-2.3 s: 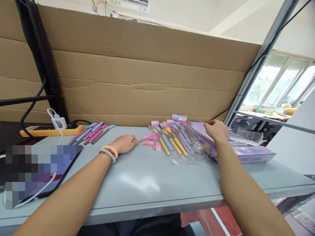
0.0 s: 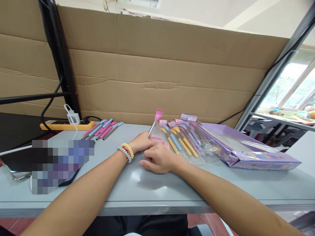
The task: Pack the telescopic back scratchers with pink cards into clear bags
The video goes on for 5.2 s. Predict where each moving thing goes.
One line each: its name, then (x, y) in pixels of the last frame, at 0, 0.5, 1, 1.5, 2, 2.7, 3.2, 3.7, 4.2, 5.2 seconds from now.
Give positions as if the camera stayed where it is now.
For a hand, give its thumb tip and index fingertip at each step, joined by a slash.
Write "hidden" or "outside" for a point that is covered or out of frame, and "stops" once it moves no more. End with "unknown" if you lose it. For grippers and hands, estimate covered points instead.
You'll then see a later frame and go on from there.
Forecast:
pink hand-shaped telescopic back scratcher: (154, 125) (143, 115) (159, 126) (144, 114) (153, 119) (137, 111) (118, 108) (138, 111) (156, 125) (145, 114)
long clear plastic bag: hidden (156, 132) (162, 142) (180, 179) (179, 188) (169, 153) (147, 137) (150, 135) (167, 146) (152, 132)
left hand: (155, 146)/(151, 141) (154, 132)/(146, 128) (157, 152)/(156, 144) (155, 132)/(147, 129) (158, 140)/(150, 134) (143, 125)/(136, 125) (126, 120)/(122, 121) (139, 125)/(135, 125) (153, 139)/(149, 137) (150, 133)/(142, 129)
right hand: (141, 164)/(153, 164) (162, 128)/(164, 145) (166, 125)/(165, 124) (156, 146)/(158, 148) (158, 138)/(161, 138) (156, 148)/(159, 147) (164, 158)/(162, 151) (157, 149)/(154, 143) (166, 149)/(160, 144) (167, 131)/(167, 130)

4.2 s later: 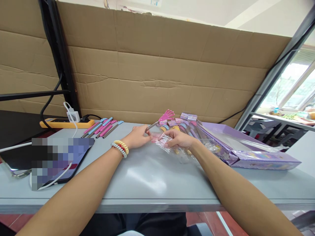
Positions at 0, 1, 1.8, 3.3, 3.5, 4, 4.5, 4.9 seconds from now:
pink hand-shaped telescopic back scratcher: (155, 123) (144, 112) (153, 119) (152, 115) (153, 115) (151, 114) (156, 123) (155, 126)
long clear plastic bag: (166, 144) (152, 131) (188, 184) (195, 185) (201, 192) (198, 188) (197, 189) (193, 189)
left hand: (152, 137)/(148, 136) (149, 131)/(142, 127) (162, 139)/(152, 136) (161, 133)/(149, 130) (157, 132)/(149, 132) (158, 130)/(148, 131) (163, 133)/(160, 143) (164, 135)/(164, 145)
right hand: (165, 147)/(160, 142) (166, 129)/(166, 129) (160, 137)/(162, 138) (163, 136)/(156, 138) (161, 136)/(155, 143) (158, 144)/(154, 141) (156, 146)/(155, 145) (159, 145)/(157, 142)

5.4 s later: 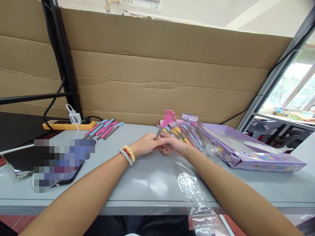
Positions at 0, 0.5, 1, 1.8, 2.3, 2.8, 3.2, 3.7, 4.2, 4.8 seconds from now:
pink hand-shaped telescopic back scratcher: (161, 129) (159, 126) (161, 127) (156, 129) (149, 123) (146, 125) (148, 129) (148, 128) (146, 133) (147, 135)
long clear plastic bag: (191, 191) (172, 190) (182, 187) (182, 183) (182, 182) (182, 182) (182, 183) (182, 183) (183, 185) (184, 187)
left hand: (167, 141)/(163, 151) (167, 134)/(166, 148) (165, 133)/(162, 144) (154, 128)/(148, 137) (148, 126)/(150, 124) (150, 125)/(150, 124) (153, 129)/(153, 130) (149, 127)/(151, 129) (151, 132)/(150, 136) (151, 134)/(150, 138)
right hand: (158, 142)/(159, 141) (157, 144)/(156, 141) (158, 143)/(160, 140) (160, 138)/(159, 133) (160, 137)/(159, 132) (160, 137)/(159, 132) (159, 138)/(158, 133) (160, 138)/(161, 134) (158, 141)/(160, 139) (157, 143)/(159, 141)

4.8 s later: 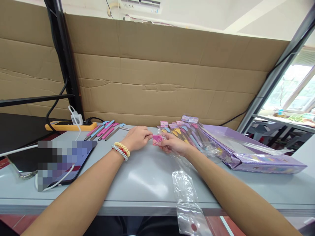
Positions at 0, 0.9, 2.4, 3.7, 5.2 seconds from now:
pink hand-shaped telescopic back scratcher: (148, 136) (147, 136) (149, 128) (148, 126) (159, 134)
long clear plastic bag: (185, 187) (192, 189) (190, 184) (169, 122) (170, 129)
left hand: (151, 135)/(151, 139) (154, 137)/(153, 137) (151, 130)/(152, 130) (154, 125)/(154, 117) (159, 135)/(157, 143)
right hand: (158, 145)/(159, 142) (161, 149)/(158, 144) (173, 140)/(158, 135) (166, 127)/(169, 124) (171, 125)/(173, 121)

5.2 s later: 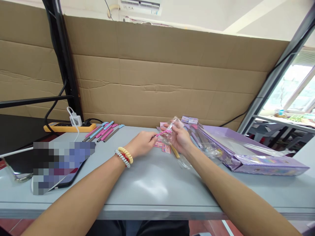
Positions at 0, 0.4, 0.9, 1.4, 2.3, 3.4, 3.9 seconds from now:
pink hand-shaped telescopic back scratcher: (157, 136) (159, 138) (160, 139) (163, 137) (162, 137) (175, 129) (173, 118)
long clear plastic bag: (169, 130) (177, 128) (180, 125) (179, 125) (175, 124) (191, 114) (178, 111)
left hand: (158, 137)/(156, 144) (160, 139)/(155, 149) (162, 141)/(158, 151) (164, 138)/(160, 148) (166, 140)/(163, 130) (164, 145)/(168, 132) (161, 141)/(158, 130)
right hand: (170, 126)/(172, 122) (183, 121)/(180, 119) (191, 120)/(183, 115) (180, 121)/(173, 118) (169, 125)/(172, 120) (170, 125)/(170, 123) (159, 134)/(155, 133)

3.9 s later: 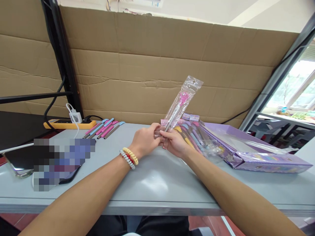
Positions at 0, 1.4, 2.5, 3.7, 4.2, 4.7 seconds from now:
pink hand-shaped telescopic back scratcher: (174, 115) (142, 122) (154, 117) (156, 128) (156, 121) (153, 120)
long clear plastic bag: (180, 107) (140, 119) (152, 113) (155, 125) (156, 118) (157, 115)
left hand: (162, 138)/(159, 127) (151, 122)/(150, 129) (163, 139)/(162, 129) (161, 140)/(160, 139) (159, 134)/(159, 130) (144, 133)/(147, 130)
right hand: (159, 131)/(156, 130) (158, 140)/(156, 134) (156, 139)/(158, 133) (155, 139)/(161, 148) (160, 133)/(166, 144) (160, 145)/(165, 144)

